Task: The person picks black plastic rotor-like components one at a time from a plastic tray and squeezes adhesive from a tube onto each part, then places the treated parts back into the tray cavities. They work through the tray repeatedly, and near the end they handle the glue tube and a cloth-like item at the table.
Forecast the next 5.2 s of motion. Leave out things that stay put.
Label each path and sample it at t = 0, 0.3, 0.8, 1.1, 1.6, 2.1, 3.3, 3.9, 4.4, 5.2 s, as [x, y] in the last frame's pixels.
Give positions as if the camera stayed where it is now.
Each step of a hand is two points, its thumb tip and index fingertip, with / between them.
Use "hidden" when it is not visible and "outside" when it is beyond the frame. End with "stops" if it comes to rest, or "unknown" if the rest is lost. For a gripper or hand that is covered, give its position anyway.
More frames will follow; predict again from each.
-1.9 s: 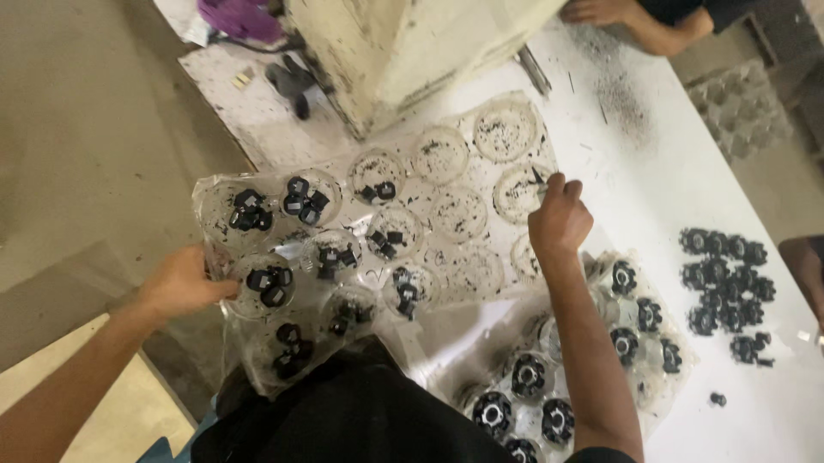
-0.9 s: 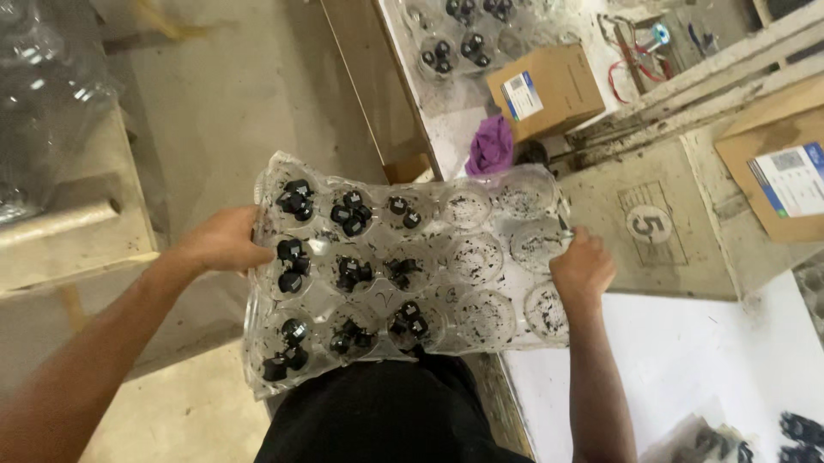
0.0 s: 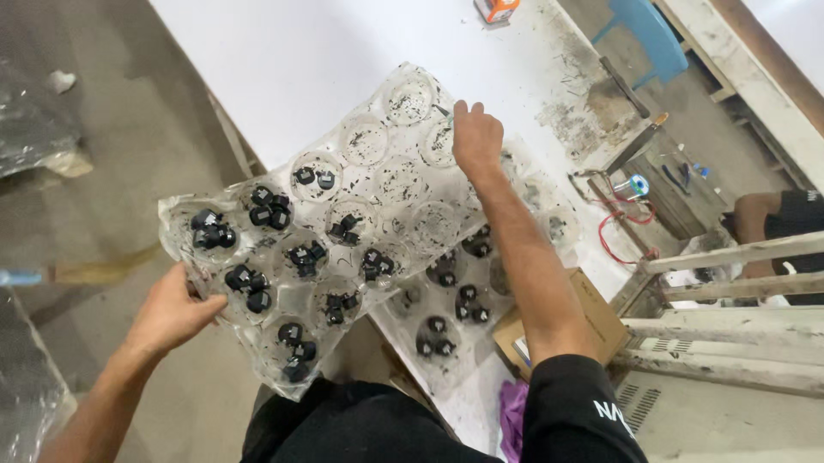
clear plastic cavity tray: [345, 225] [369, 170] [397, 165] [396, 137] stops
white and blue glue tube: [452, 120] [469, 83] [494, 101] [484, 195] [485, 304] [509, 312] [525, 292] [519, 286] [515, 287] [518, 303]
small black plastic component: hidden hidden hidden hidden [279, 159] [403, 171] [520, 224] [513, 228] [510, 227] [515, 249]
left hand: [222, 299]/[209, 278] [269, 220]/[258, 206] [301, 224]/[283, 223] [287, 162]/[278, 152] [280, 173]/[268, 158] [397, 198]/[383, 172] [495, 252]/[509, 228] [488, 255]/[504, 233] [487, 255]/[505, 232] [484, 264]/[497, 263]
right hand: [466, 130]/[462, 111] [477, 87]/[473, 66] [499, 104]/[500, 89] [459, 191]/[472, 197] [479, 291]/[482, 291] [508, 316]/[522, 301] [527, 312]/[533, 314] [521, 310]/[527, 310] [513, 317]/[522, 314] [520, 326]/[525, 331]

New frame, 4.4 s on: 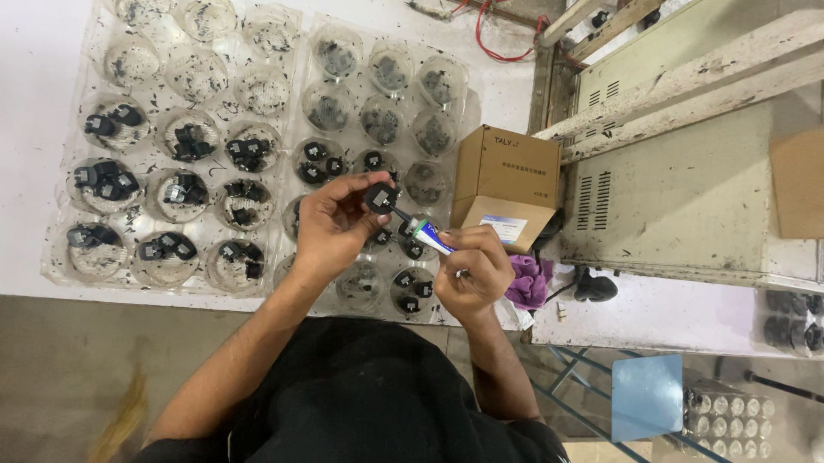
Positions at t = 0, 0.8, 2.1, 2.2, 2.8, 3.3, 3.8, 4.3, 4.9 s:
white and blue glue tube: [431, 235] [444, 258] [564, 270] [563, 270] [516, 272] [424, 256] [374, 237] [356, 233] [347, 256]
small black plastic component: [380, 198] [401, 237] [350, 279] stops
small black plastic component: [148, 251] [148, 251] [148, 251] [148, 251] [148, 251] [169, 258] [193, 204] [287, 185] [286, 211]
left hand: [385, 217]/[381, 182] [387, 249]/[399, 223] [344, 292]/[343, 271] [344, 292]/[345, 271] [225, 256]/[217, 242] [174, 264]/[171, 249] [216, 217]/[199, 191] [300, 207]/[288, 176] [301, 230]/[291, 201]
right hand: [450, 262]/[454, 263] [460, 274]/[467, 286] [558, 267]/[574, 291] [557, 269]/[572, 292] [510, 276]/[526, 293] [422, 264]/[435, 277] [381, 238]/[398, 236] [363, 241]/[374, 257] [365, 273]/[362, 283]

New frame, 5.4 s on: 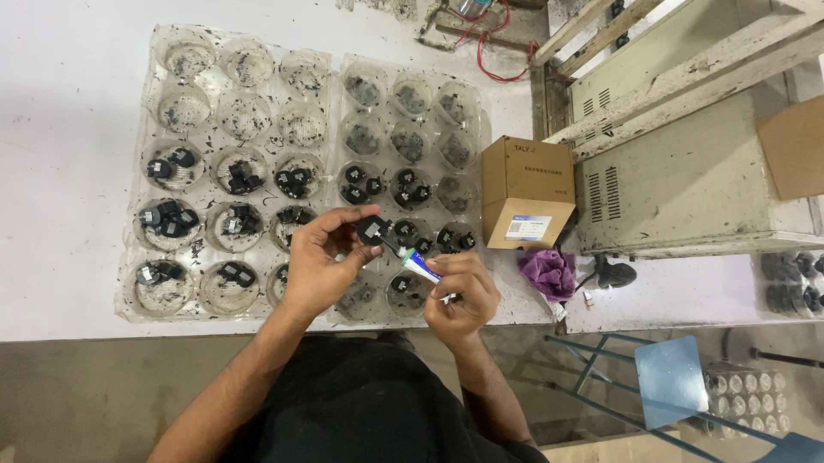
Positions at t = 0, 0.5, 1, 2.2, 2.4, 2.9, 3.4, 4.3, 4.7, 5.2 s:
white and blue glue tube: [420, 266] [423, 271] [443, 269] [435, 267] [493, 270] [505, 290] [514, 291] [476, 267] [473, 260] [455, 256]
small black plastic component: [372, 230] [374, 232] [392, 243] [386, 247] [387, 252] [411, 317] [410, 309] stops
small black plastic component: [229, 271] [229, 271] [229, 271] [229, 271] [229, 271] [229, 271] [229, 271] [218, 288] [115, 219] [214, 205]
left hand: [374, 249]/[369, 220] [377, 248]/[373, 220] [388, 259]/[387, 229] [377, 255]/[391, 243] [388, 270]/[384, 247] [399, 326]/[407, 317] [381, 294]/[387, 277] [222, 292]/[219, 279] [123, 231]/[84, 216] [231, 217]/[198, 200]
right hand: [437, 284]/[441, 289] [440, 289]/[445, 295] [447, 279]/[460, 292] [447, 277]/[458, 288] [488, 276]/[507, 293] [500, 293]/[514, 308] [509, 295]/[527, 310] [471, 270]/[488, 285] [469, 264]/[486, 277] [451, 263]/[471, 268]

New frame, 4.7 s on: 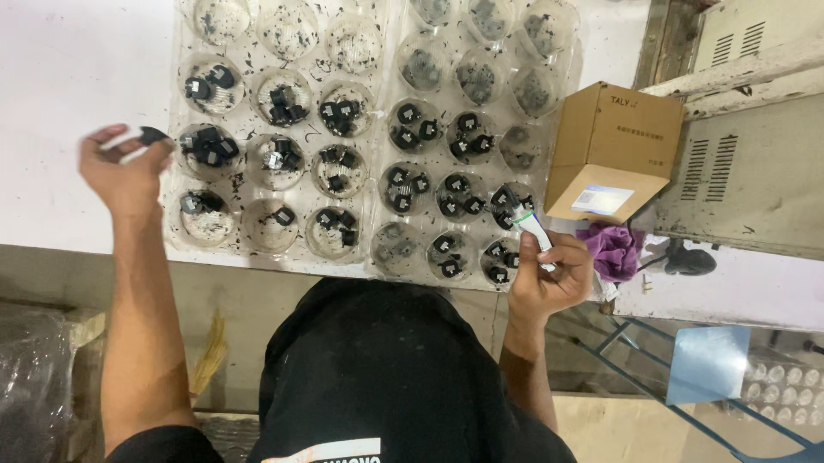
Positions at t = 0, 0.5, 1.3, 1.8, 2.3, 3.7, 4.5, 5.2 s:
white and blue glue tube: [534, 231] [515, 226] [515, 196] [501, 202] [503, 207] [504, 214] [535, 234] [589, 255]
small black plastic component: [152, 136] [250, 135] [474, 136] [465, 151] [464, 155] [467, 184] [443, 186] [465, 252]
left hand: [163, 147]/[123, 128] [270, 147]/[235, 123] [459, 157]/[469, 113] [451, 169]/[465, 122] [452, 174]/[461, 135] [447, 193]/[466, 173] [436, 201]/[434, 169] [460, 263]/[445, 250]
right hand: [528, 236]/[546, 254] [509, 234]/[531, 243] [511, 201]/[532, 220] [509, 211]/[519, 228] [517, 227]/[523, 239] [512, 223]/[523, 247] [532, 238]/[548, 264] [582, 261]/[599, 282]

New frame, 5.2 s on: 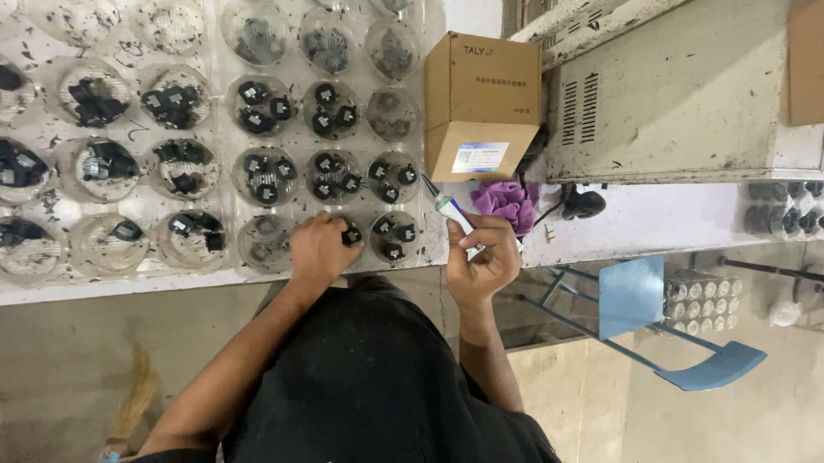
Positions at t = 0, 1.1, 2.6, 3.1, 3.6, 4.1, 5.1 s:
white and blue glue tube: [456, 215] [404, 205] [323, 124] [325, 174] [314, 185] [317, 189] [322, 197]
small black plastic component: [350, 234] [333, 236] stops
small black plastic component: [182, 224] [203, 225] [235, 92] [216, 132] [215, 145] [214, 145] [227, 172]
left hand: [360, 246]/[342, 234] [200, 232]/[194, 211] [276, 114]/[260, 71] [258, 154]/[239, 111] [259, 165]/[246, 127] [262, 168]/[249, 127] [265, 184]/[275, 155]
right hand: [451, 222]/[468, 240] [401, 211]/[419, 226] [323, 129]/[344, 135] [331, 181]/[350, 195] [330, 194]/[338, 213] [333, 196]/[342, 218] [330, 202]/[343, 224]

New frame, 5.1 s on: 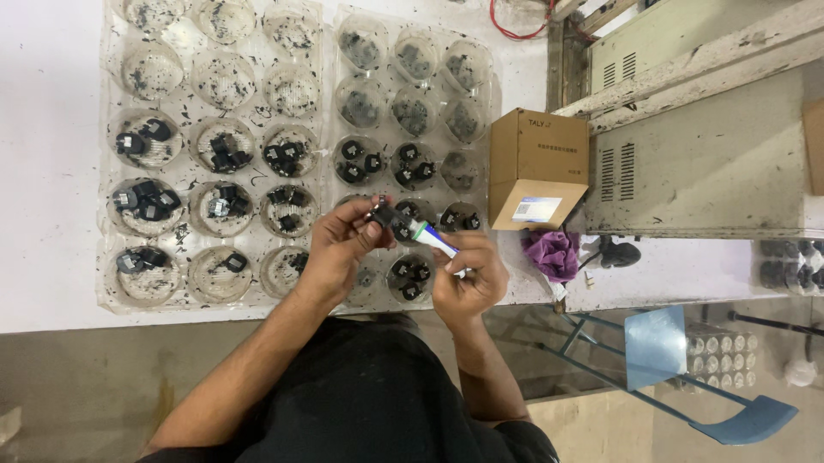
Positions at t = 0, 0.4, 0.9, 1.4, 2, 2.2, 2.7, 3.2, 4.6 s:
white and blue glue tube: [434, 239] [437, 245] [435, 250] [457, 253] [474, 254] [473, 256] [458, 266] [459, 268] [434, 280]
small black plastic component: [385, 216] [393, 227] [388, 230] [359, 239] [352, 266] [352, 267] [352, 267] [352, 267] hidden
small black plastic component: [236, 262] [236, 262] [236, 262] [236, 262] [236, 262] [237, 264] [240, 268] [218, 280] [372, 238]
left hand: [379, 227]/[386, 203] [383, 234]/[397, 213] [377, 235]/[396, 220] [355, 254]/[356, 228] [339, 275]/[347, 255] [276, 257]/[277, 243] [245, 276]/[239, 261] [224, 291]/[227, 274] [372, 254]/[363, 225]
right hand: [438, 243]/[454, 262] [441, 250]/[458, 272] [440, 253]/[457, 276] [454, 257]/[473, 276] [468, 258]/[488, 277] [468, 260]/[486, 277] [451, 266]/[471, 285] [452, 271]/[471, 288] [434, 281]/[454, 302]

